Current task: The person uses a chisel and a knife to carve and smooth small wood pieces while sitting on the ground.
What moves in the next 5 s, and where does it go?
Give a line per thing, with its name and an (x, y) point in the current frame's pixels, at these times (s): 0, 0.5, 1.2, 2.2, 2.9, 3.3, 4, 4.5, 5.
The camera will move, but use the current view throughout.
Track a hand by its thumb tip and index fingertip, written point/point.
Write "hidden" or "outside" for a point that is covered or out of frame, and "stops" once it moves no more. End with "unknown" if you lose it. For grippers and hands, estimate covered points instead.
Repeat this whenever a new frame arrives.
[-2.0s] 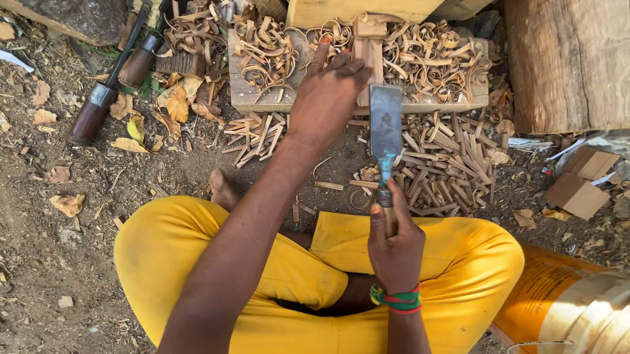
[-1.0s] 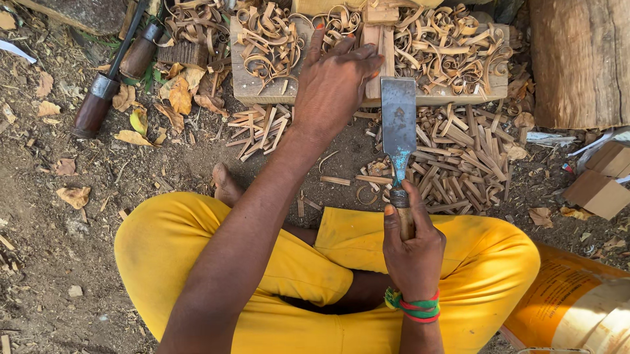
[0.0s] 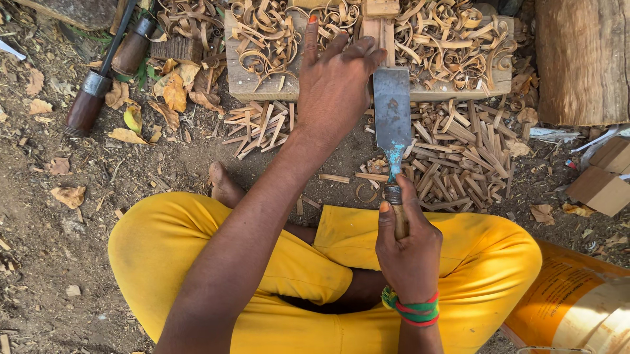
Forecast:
wide flat chisel with wooden handle: (395, 153) (391, 143) (428, 148) (395, 152) (389, 130) (391, 100) (430, 161) (413, 161) (407, 161)
small thin wood stick: (389, 44) (389, 39) (392, 42) (389, 42) (387, 33) (380, 39) (367, 49) (338, 55) hidden
left hand: (363, 88)/(380, 58) (379, 108)/(384, 86) (358, 62)/(393, 42) (357, 69)/(381, 52) (387, 99)/(386, 81) (379, 86)/(392, 54) (377, 32)/(384, 3) (338, 50)/(340, 27) (270, 112)/(291, 89)
right hand: (384, 205)/(400, 177) (379, 189)/(390, 157) (415, 197)/(429, 167) (389, 204)/(400, 174) (381, 175)/(394, 141) (376, 148)/(389, 116) (415, 203)/(428, 181) (402, 202)/(412, 180) (401, 203)/(411, 180)

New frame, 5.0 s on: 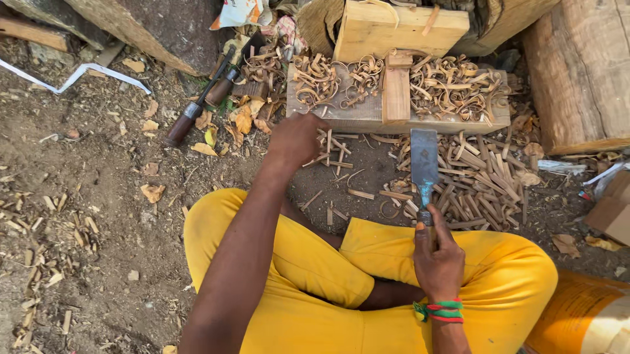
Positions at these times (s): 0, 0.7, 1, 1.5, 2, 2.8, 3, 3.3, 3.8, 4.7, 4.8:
wide flat chisel with wooden handle: (425, 190) (520, 208) (511, 203) (511, 203) (511, 206) (504, 208) (503, 203) stops
small thin wood stick: hidden hidden hidden hidden hidden (439, 154) (395, 110) (382, 98) (381, 93) (422, 134) (407, 132)
left hand: (310, 146)/(327, 129) (369, 155)/(375, 147) (393, 189)/(402, 187) (401, 210)/(414, 212) (421, 214)/(436, 210) (413, 150)/(417, 142) (374, 115)/(376, 104) (367, 109)/(369, 99) (369, 111)/(367, 99) (401, 142)/(401, 136) (396, 141)/(397, 135)
right hand: (421, 227)/(430, 207) (496, 247)/(519, 227) (488, 240)/(514, 223) (486, 240)/(514, 225) (488, 245)/(514, 229) (480, 247)/(506, 232) (479, 238)/(507, 224) stops

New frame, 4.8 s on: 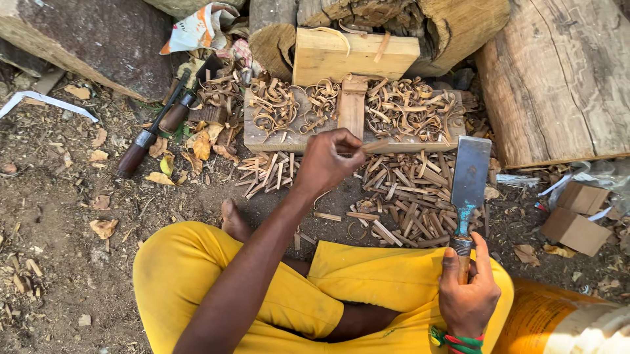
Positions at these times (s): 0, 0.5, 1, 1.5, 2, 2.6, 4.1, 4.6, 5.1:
wide flat chisel with wooden handle: (465, 212) (465, 212) (465, 213) (465, 215) (466, 218) (377, 213) (371, 206) (369, 208) (366, 207)
small thin wood stick: (372, 147) (378, 138) (329, 97) (351, 114) (353, 111) (359, 113) (347, 118) (349, 119) (351, 113)
left hand: (362, 156)/(363, 150) (369, 150)/(369, 145) (316, 107)/(313, 93) (354, 137)/(353, 129) (348, 140)/(356, 120) (338, 143)/(360, 125) (344, 112)/(338, 95) (355, 126)/(342, 102) (352, 116)/(346, 103)
right hand: (446, 249)/(472, 235) (448, 248)/(475, 235) (448, 250)/(475, 235) (449, 251)/(475, 236) (450, 256)/(478, 237) (367, 254)/(387, 230) (360, 247)/(377, 222) (357, 248)/(375, 222) (355, 247)/(373, 221)

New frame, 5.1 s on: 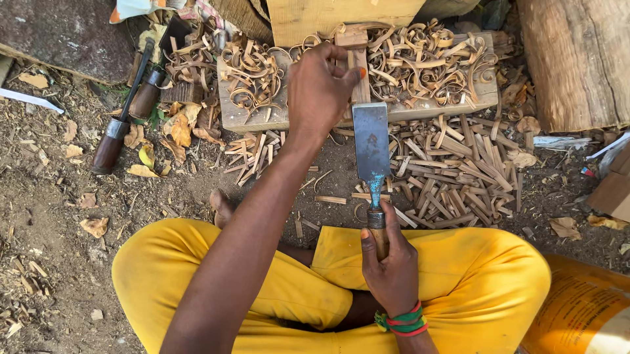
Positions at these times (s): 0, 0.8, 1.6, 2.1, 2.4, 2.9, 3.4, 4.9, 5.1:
wide flat chisel with wooden handle: (374, 183) (378, 183) (378, 179) (373, 180) (373, 178) (375, 188) (374, 140) (380, 184) (381, 184)
small thin wood stick: (352, 71) (355, 70) (361, 65) (363, 63) (363, 63) (361, 72) hidden (366, 68) (366, 69)
left hand: (354, 74)/(346, 58) (353, 109)/(357, 86) (342, 107)/(363, 77) (344, 104)/(366, 75) (345, 108)/(365, 77) (376, 165)/(375, 142) (380, 123)/(381, 116) (343, 113)/(368, 84) (346, 114)/(368, 85)
right hand: (363, 229)/(383, 199) (367, 230)/(385, 201) (371, 228)/(386, 200) (367, 227)/(382, 200) (366, 225)/(381, 198) (370, 238)/(384, 205) (370, 193)/(383, 157) (376, 231)/(389, 206) (376, 232)/(390, 205)

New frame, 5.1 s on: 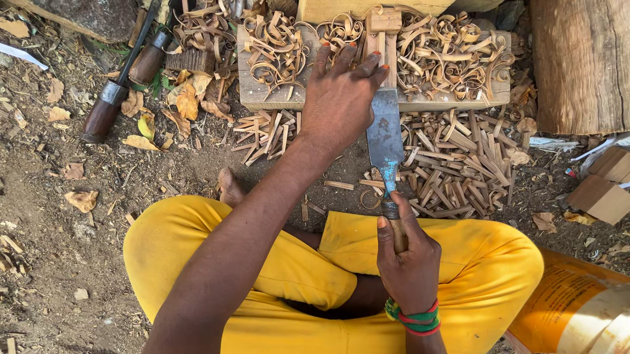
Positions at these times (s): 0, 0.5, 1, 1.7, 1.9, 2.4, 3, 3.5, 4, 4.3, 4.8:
wide flat chisel with wooden handle: (388, 173) (387, 172) (389, 170) (381, 150) (378, 106) (422, 155) (399, 166) (398, 165) (400, 164) (400, 164) (386, 169)
left hand: (355, 100)/(380, 72) (359, 98)/(380, 73) (356, 96)/(380, 69) (383, 121)/(386, 96) (371, 90)/(373, 86) (351, 89)/(365, 56) (364, 91)/(374, 78) (366, 89)/(378, 75) (355, 96)/(377, 76) (346, 94)/(377, 76) (348, 94)/(379, 71)
right hand: (381, 219)/(395, 194) (381, 219)/(395, 195) (383, 218)/(391, 189) (371, 192)/(378, 164) (370, 155)/(383, 120) (408, 193)/(413, 167) (385, 210)/(402, 184) (383, 214)/(401, 183) (386, 213)/(404, 182) (387, 211)/(404, 182) (377, 217)/(390, 190)

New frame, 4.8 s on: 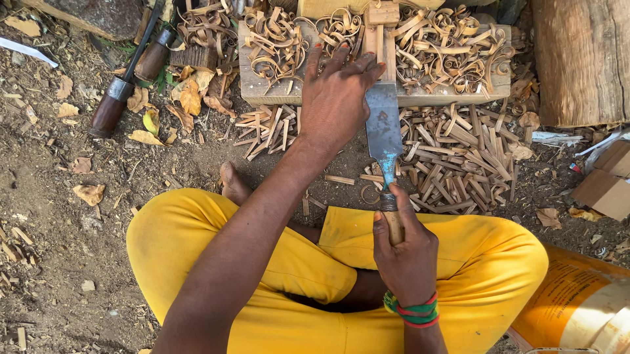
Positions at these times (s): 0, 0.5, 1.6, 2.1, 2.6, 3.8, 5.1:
wide flat chisel with wooden handle: (387, 164) (385, 163) (386, 177) (383, 154) (381, 171) (405, 130) (388, 147)
left hand: (350, 91)/(380, 68) (351, 93)/(379, 67) (381, 161)/(386, 132) (386, 135)/(389, 106) (387, 146)/(391, 118) (315, 88)/(340, 66) (372, 127)/(384, 102)
right hand: (378, 213)/(391, 186) (375, 210)/(389, 184) (383, 220)/(393, 198) (379, 199)/(389, 177) (378, 213)/(388, 192) (399, 168)/(403, 141) (378, 193)/(389, 164)

